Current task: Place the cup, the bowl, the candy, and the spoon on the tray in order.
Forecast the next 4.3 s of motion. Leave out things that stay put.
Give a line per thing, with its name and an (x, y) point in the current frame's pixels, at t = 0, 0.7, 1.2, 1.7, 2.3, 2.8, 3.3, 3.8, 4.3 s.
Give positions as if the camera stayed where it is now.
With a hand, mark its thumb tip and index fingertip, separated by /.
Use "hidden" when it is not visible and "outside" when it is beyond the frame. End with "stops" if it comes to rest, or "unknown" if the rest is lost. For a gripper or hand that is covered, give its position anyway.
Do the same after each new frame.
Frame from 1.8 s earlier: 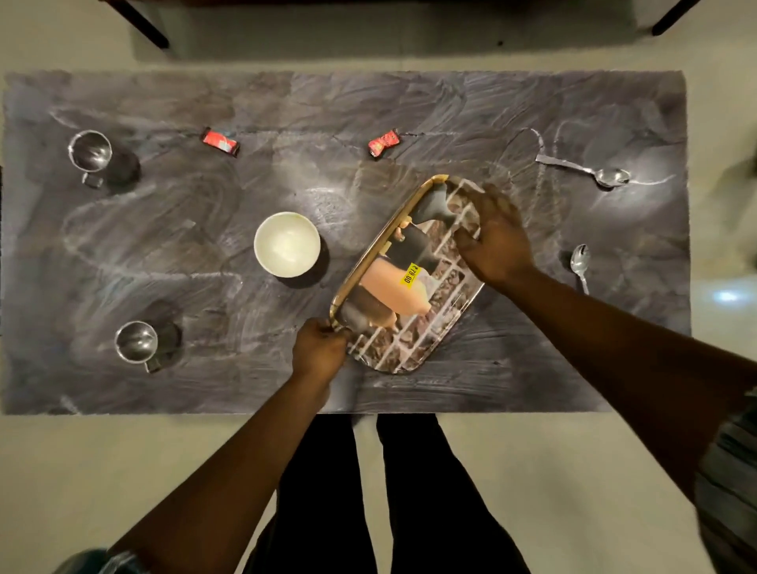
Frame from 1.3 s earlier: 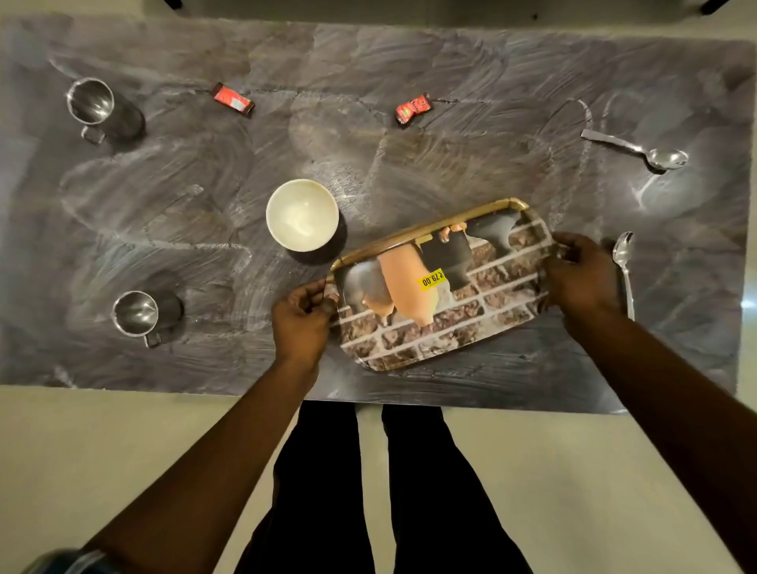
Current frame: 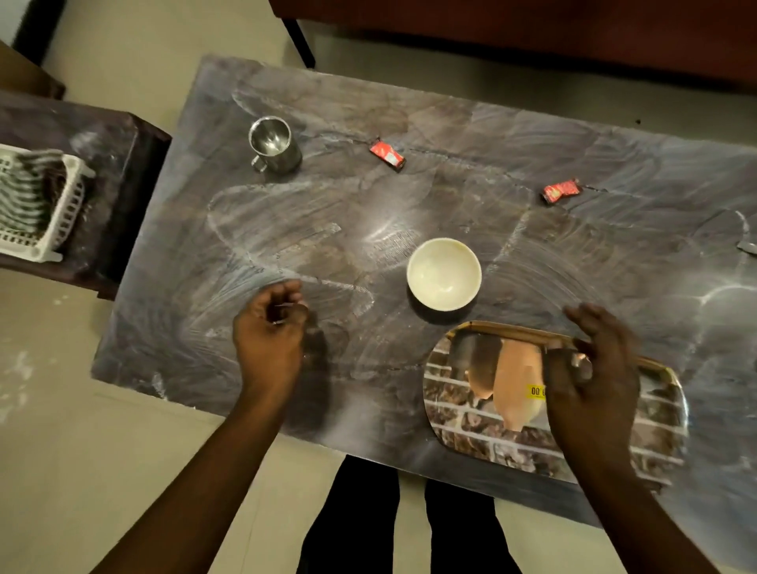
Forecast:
steel cup: (272, 140) (274, 141) (303, 158) (495, 353) (498, 356) stops
steel cup: (280, 312) (280, 312) (280, 312) (280, 312) (280, 312) (280, 312) (280, 312) (262, 338) (397, 309)
left hand: (298, 302)/(297, 282) (258, 136)/(266, 127) (290, 170)/(296, 153) (474, 362)/(467, 338) (480, 361)/(475, 341) (476, 363)/(471, 344) (203, 319)/(196, 304) (245, 350)/(250, 332) (369, 322)/(366, 300)
right hand: (552, 340)/(559, 308) (275, 187)/(305, 162) (325, 166)/(337, 150) (517, 359)/(510, 338) (522, 361)/(508, 345) (518, 360)/(523, 342) (306, 369)/(320, 330) (277, 340)/(281, 318) (423, 316)/(425, 293)

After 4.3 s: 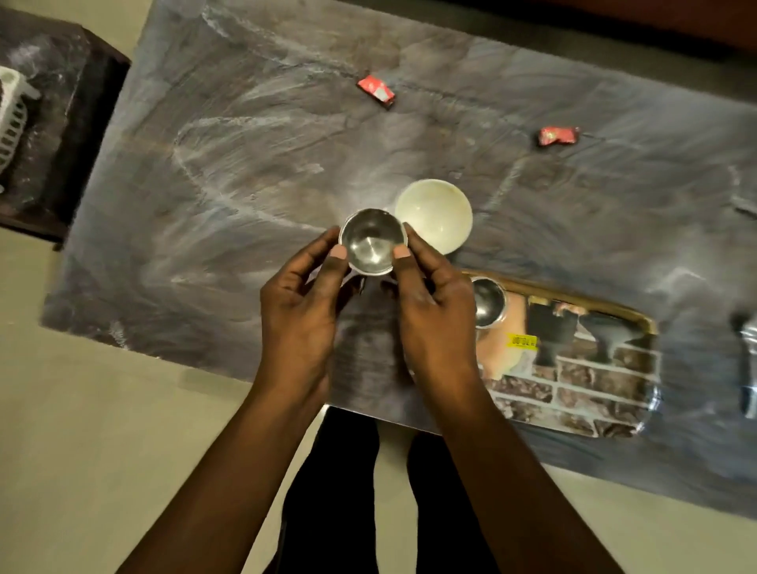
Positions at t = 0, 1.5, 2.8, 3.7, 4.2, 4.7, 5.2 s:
steel cup: (373, 243) (534, 307) hidden (536, 305) stops
white bowl: (435, 215) (435, 215) (489, 283) (492, 381) (490, 375) stops
left hand: (341, 251)/(339, 231) (512, 332)/(514, 324) (438, 270)/(439, 251) (459, 364)/(469, 351) (414, 313)/(424, 296) (495, 164)/(494, 152) (546, 131)/(543, 116)
right hand: (400, 247)/(403, 227) (559, 309)/(551, 296) (540, 288)/(538, 278) (522, 388)/(523, 383) (592, 350)/(589, 346) (580, 177)/(581, 170) (568, 155)/(568, 139)

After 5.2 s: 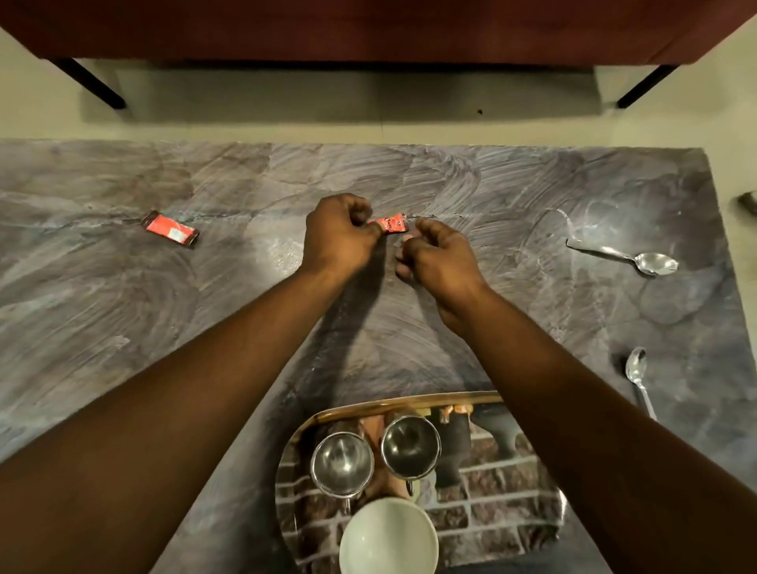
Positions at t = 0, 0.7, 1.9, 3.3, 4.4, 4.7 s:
red wrapped candy: (392, 224) (513, 381) (486, 445) stops
red wrapped candy: (170, 228) (170, 228) (170, 228) (208, 255) (500, 441) (500, 438)
left hand: (378, 228)/(372, 210) (525, 415)/(513, 398) (524, 488)/(522, 489) (199, 247)/(209, 241) (500, 420)/(515, 415) (504, 413)/(504, 408)
right hand: (408, 248)/(402, 231) (524, 380)/(514, 376) (487, 396)/(493, 399) (220, 246)/(221, 241) (510, 467)/(518, 470) (508, 460)/(516, 461)

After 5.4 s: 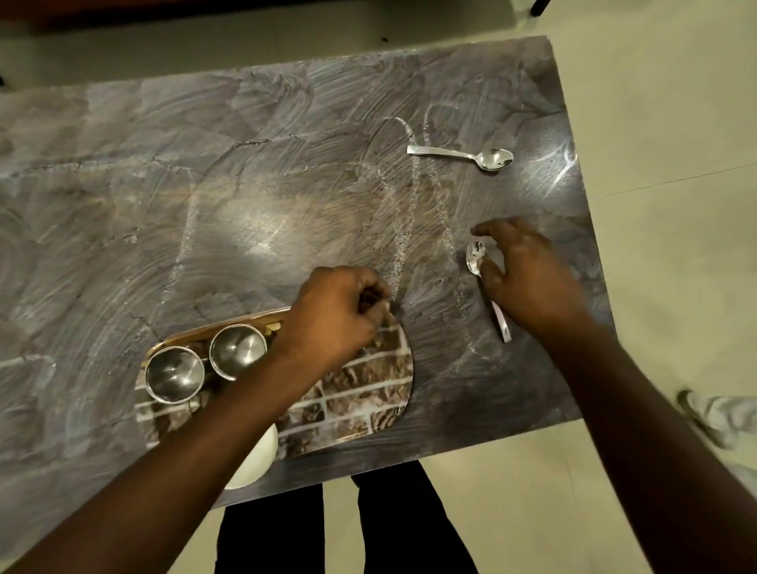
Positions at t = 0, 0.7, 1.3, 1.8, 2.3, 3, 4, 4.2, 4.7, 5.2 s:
steel spoon: (487, 288) (477, 293) (356, 379) (356, 376) (357, 375) (352, 381) stops
steel spoon: (464, 155) (464, 155) (464, 155) (464, 155) (464, 155) (464, 155) (402, 327) (379, 386) (368, 388) (364, 391)
left hand: (383, 306)/(390, 297) (410, 325)/(415, 305) (335, 388)/(333, 385) (320, 382)/(324, 375) (332, 380)/(331, 375) (412, 246)/(409, 242) (377, 345)/(373, 341) (344, 416)/(346, 408) (325, 410)/(322, 406) (322, 420)/(317, 418)
right hand: (487, 264)/(479, 234) (485, 246)/(487, 244) (387, 378)/(396, 376) (391, 366)/(391, 371) (388, 366)/(391, 366) (513, 185)/(520, 187) (446, 338)/(447, 337) (417, 395)/(421, 395) (395, 399)/(405, 399) (392, 403)/(405, 400)

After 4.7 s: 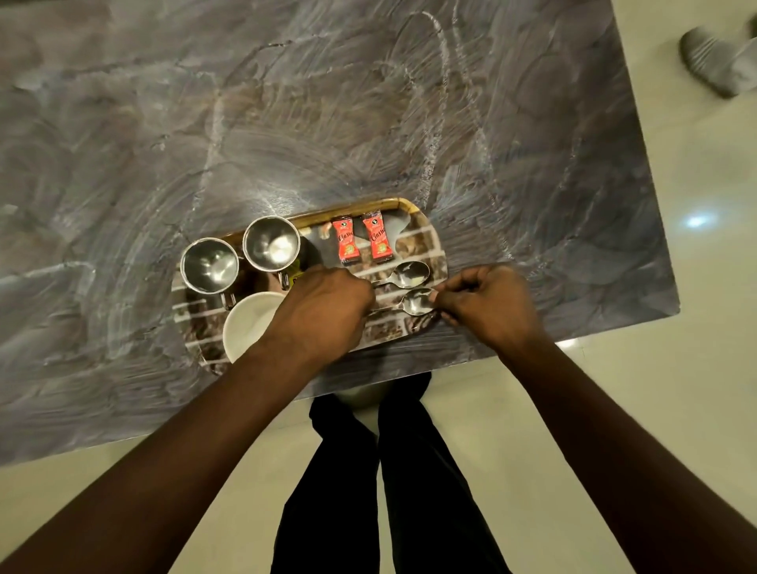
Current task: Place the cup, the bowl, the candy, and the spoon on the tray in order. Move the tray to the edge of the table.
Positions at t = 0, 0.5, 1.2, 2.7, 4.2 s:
brick-patterned tray: (310, 282) (310, 282) (310, 288) hidden outside
steel spoon: (397, 307) (394, 309) outside stops
left hand: (359, 309)/(354, 309) (356, 317)/(350, 318) (172, 327)/(174, 311) unknown
right hand: (429, 300)/(440, 299) (427, 303)/(439, 299) (436, 248)/(427, 242) unknown

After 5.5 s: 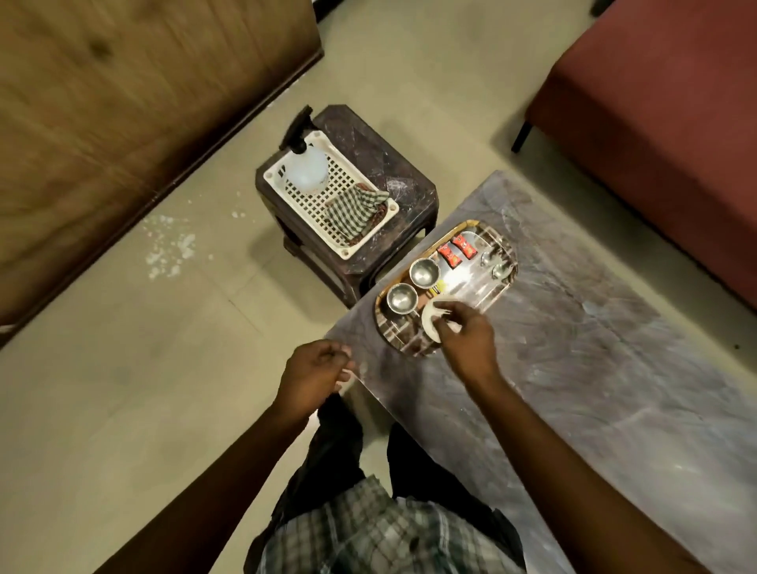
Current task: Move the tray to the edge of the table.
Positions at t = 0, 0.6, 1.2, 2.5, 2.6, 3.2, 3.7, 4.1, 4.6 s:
white spray bottle with black nozzle: (305, 163) (305, 163) (305, 163) (315, 125) (315, 117) (336, 301) outside outside outside
green and white checked cloth: (355, 211) (355, 211) (355, 211) (366, 176) (363, 183) (381, 422) outside outside outside
left hand: (344, 355)/(349, 359) (163, 286)/(174, 273) (259, 169)/(255, 130) (313, 102)/(337, 87) (311, 92)/(338, 78) (316, 315)/(385, 305) outside outside outside
right hand: (436, 321)/(434, 308) (312, 308)/(314, 287) (331, 239)/(352, 214) (357, 167)/(367, 176) (354, 168)/(368, 175) (376, 442)/(393, 414) outside outside outside

